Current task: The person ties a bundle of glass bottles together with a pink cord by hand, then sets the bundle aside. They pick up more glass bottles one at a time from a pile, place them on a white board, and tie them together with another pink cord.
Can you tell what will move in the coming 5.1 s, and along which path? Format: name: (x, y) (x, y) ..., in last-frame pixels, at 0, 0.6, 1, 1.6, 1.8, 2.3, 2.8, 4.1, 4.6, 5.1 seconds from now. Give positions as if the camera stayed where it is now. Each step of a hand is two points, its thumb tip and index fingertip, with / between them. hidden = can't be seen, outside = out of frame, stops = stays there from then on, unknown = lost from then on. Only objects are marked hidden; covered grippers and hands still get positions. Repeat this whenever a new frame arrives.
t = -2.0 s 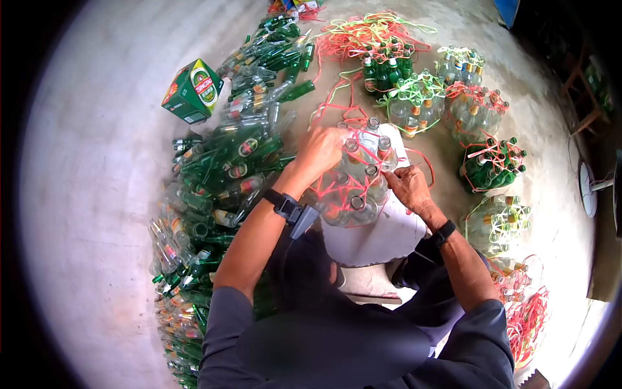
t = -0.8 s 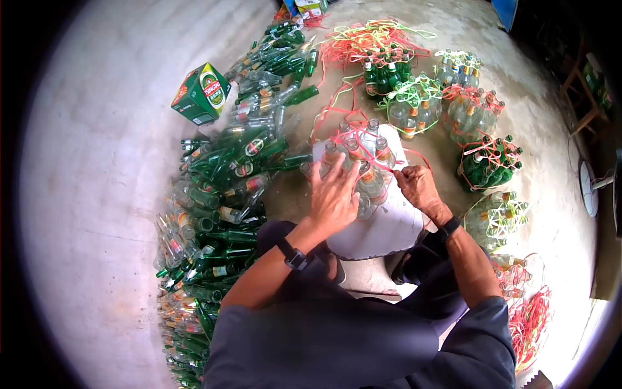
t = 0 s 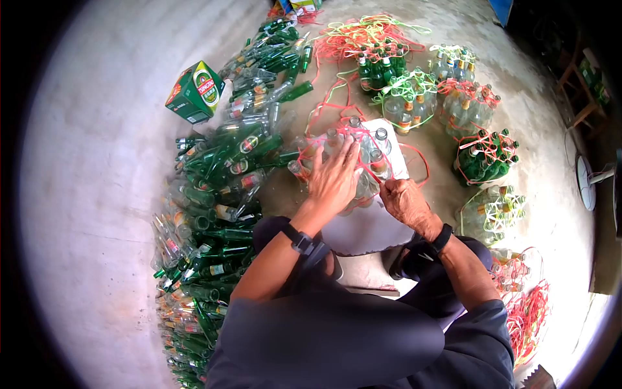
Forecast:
bundle of clear glass bottles: (346, 161) (345, 163) (339, 163) (340, 163) (341, 164) (337, 162) (333, 159) (350, 154) stops
pink cord: (374, 176) (374, 180) (373, 182) (375, 179) (376, 182) (376, 171) (373, 163) (383, 148) stops
left hand: (358, 171)/(357, 141) (355, 168)/(356, 143) (352, 167)/(355, 145) (353, 167)/(357, 145) (355, 166)/(358, 145) (351, 165)/(355, 145) (348, 166)/(353, 144) (360, 151)/(367, 140) stops
right hand: (386, 189)/(389, 194) (383, 193)/(389, 198) (380, 195)/(387, 202) (384, 193)/(391, 201) (382, 193)/(390, 199) (387, 179)/(400, 187) (384, 169)/(401, 174) (384, 147)/(385, 153) (376, 147)/(391, 154) (376, 145)/(389, 159)

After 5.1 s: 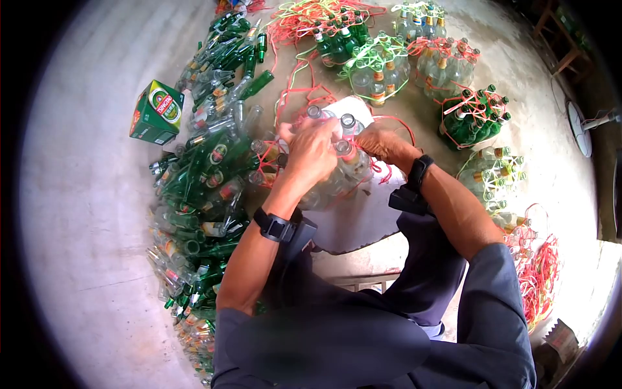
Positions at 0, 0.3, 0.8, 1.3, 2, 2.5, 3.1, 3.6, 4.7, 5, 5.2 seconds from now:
pink cord: (351, 140) (351, 139) (349, 137) (347, 139) (339, 138) (340, 136) (345, 140) (358, 142) (354, 188) (347, 199) (348, 198)
left hand: (327, 144)/(337, 136) (328, 145)/(337, 135) (326, 139)/(326, 135) (316, 144)/(314, 137) (301, 140)/(301, 133) (299, 130)/(298, 121) (300, 139)/(300, 126) (326, 162)/(330, 141) (302, 156)/(277, 118) (303, 156)/(285, 120) (303, 155)/(286, 120)
right hand: (345, 136)/(362, 150) (347, 148)/(357, 148) (350, 137)/(364, 148) (360, 131)/(368, 139) (361, 132)/(369, 142) (358, 134)/(367, 144) (362, 139)/(374, 145) (370, 140)/(382, 146) (366, 195)/(383, 205) (357, 211)/(372, 223) (358, 212)/(369, 224)

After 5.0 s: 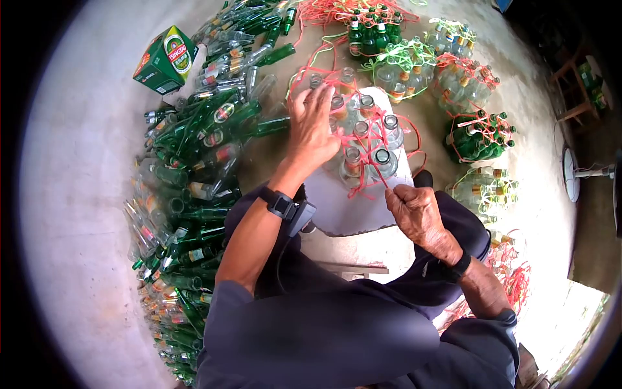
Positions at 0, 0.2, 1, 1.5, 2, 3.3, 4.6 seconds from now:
pink cord: (379, 176) (379, 176) (369, 193) (366, 193) (361, 184) (369, 181) (360, 174)
left hand: (335, 127)/(333, 86) (336, 126)/(333, 86) (368, 177)/(372, 167) (365, 168)/(368, 164) (370, 165)/(373, 159) (367, 172)/(366, 165) (357, 163)/(357, 157)
right hand: (388, 190)/(397, 204) (387, 191)/(393, 205) (368, 205)/(367, 219) (385, 194)/(389, 177) (372, 165)/(392, 163) (378, 142)/(392, 131) (377, 143)/(390, 137)

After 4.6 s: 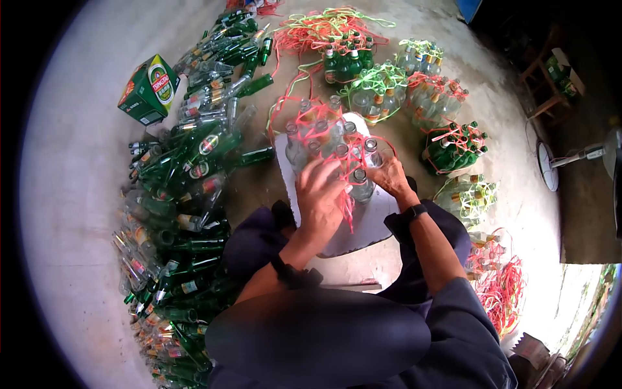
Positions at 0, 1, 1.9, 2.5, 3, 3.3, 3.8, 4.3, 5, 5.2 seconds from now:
pink cord: (348, 194) (358, 200) (361, 196) (361, 210) (354, 209) (354, 193) (354, 163) (354, 158) (349, 163) (347, 163)
left hand: (346, 184)/(346, 178) (347, 191)/(352, 172) (342, 184)/(347, 172) (343, 184)/(346, 173) (352, 188)/(342, 166) (349, 184)/(346, 170) (343, 171)/(341, 164) stops
right hand: (359, 165)/(371, 158) (363, 210)/(359, 214) (377, 209)/(369, 215) (365, 229)/(362, 233) (354, 229)/(354, 230) (358, 208)/(360, 210) (366, 157)/(374, 161) (369, 147)/(369, 126) (353, 160)/(345, 148) (356, 160)/(356, 154)

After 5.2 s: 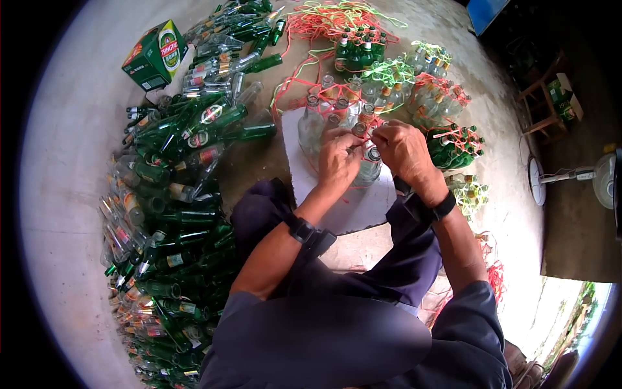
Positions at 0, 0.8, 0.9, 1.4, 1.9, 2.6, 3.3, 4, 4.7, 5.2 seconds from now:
pink cord: (365, 139) (360, 164) (359, 165) (365, 156) (370, 175) (363, 176) (362, 158) (360, 152) (364, 166) (358, 155)
left hand: (363, 145)/(361, 139) (353, 133)/(350, 130) (351, 132)/(346, 129) (352, 100)/(353, 94) (386, 174)/(383, 166) (360, 206)/(372, 196) (358, 158)/(369, 144) (361, 149)/(361, 141) (360, 144)/(364, 139) (360, 144)/(363, 139)
right hand: (376, 136)/(376, 131) (366, 186)/(369, 190) (365, 187)/(368, 191) (369, 188)/(357, 188) (377, 168)/(363, 183) (371, 168)/(365, 179) (366, 162)/(368, 161) (370, 140)/(371, 153) (368, 170)/(361, 181) (356, 156)/(345, 172)

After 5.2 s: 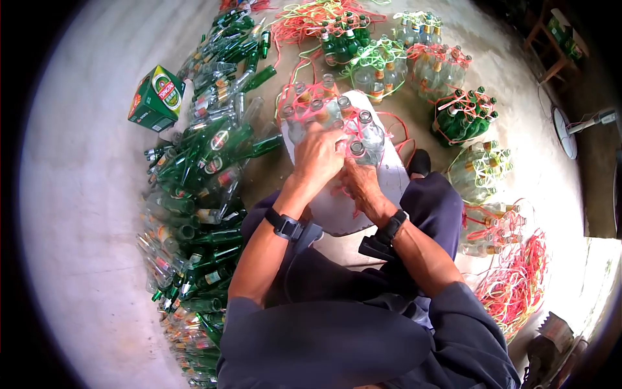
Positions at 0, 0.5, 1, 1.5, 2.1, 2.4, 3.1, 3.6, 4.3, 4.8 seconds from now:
left hand: (340, 141)/(343, 135) (339, 145)/(354, 134) (340, 143)/(349, 135) (342, 143)/(342, 140) (340, 146)/(339, 141) (340, 150)/(339, 141) (339, 148)/(337, 144) (339, 148)/(339, 148) (342, 147)/(343, 151) (342, 149)/(345, 153)
right hand: (342, 154)/(336, 172) (348, 151)/(338, 169) (345, 153)/(340, 173) (347, 159)/(343, 176) (354, 170)/(363, 162) (347, 167)/(350, 159) (346, 165)/(346, 156) (347, 162)/(344, 154) (349, 153)/(344, 153) (349, 150)/(345, 154)

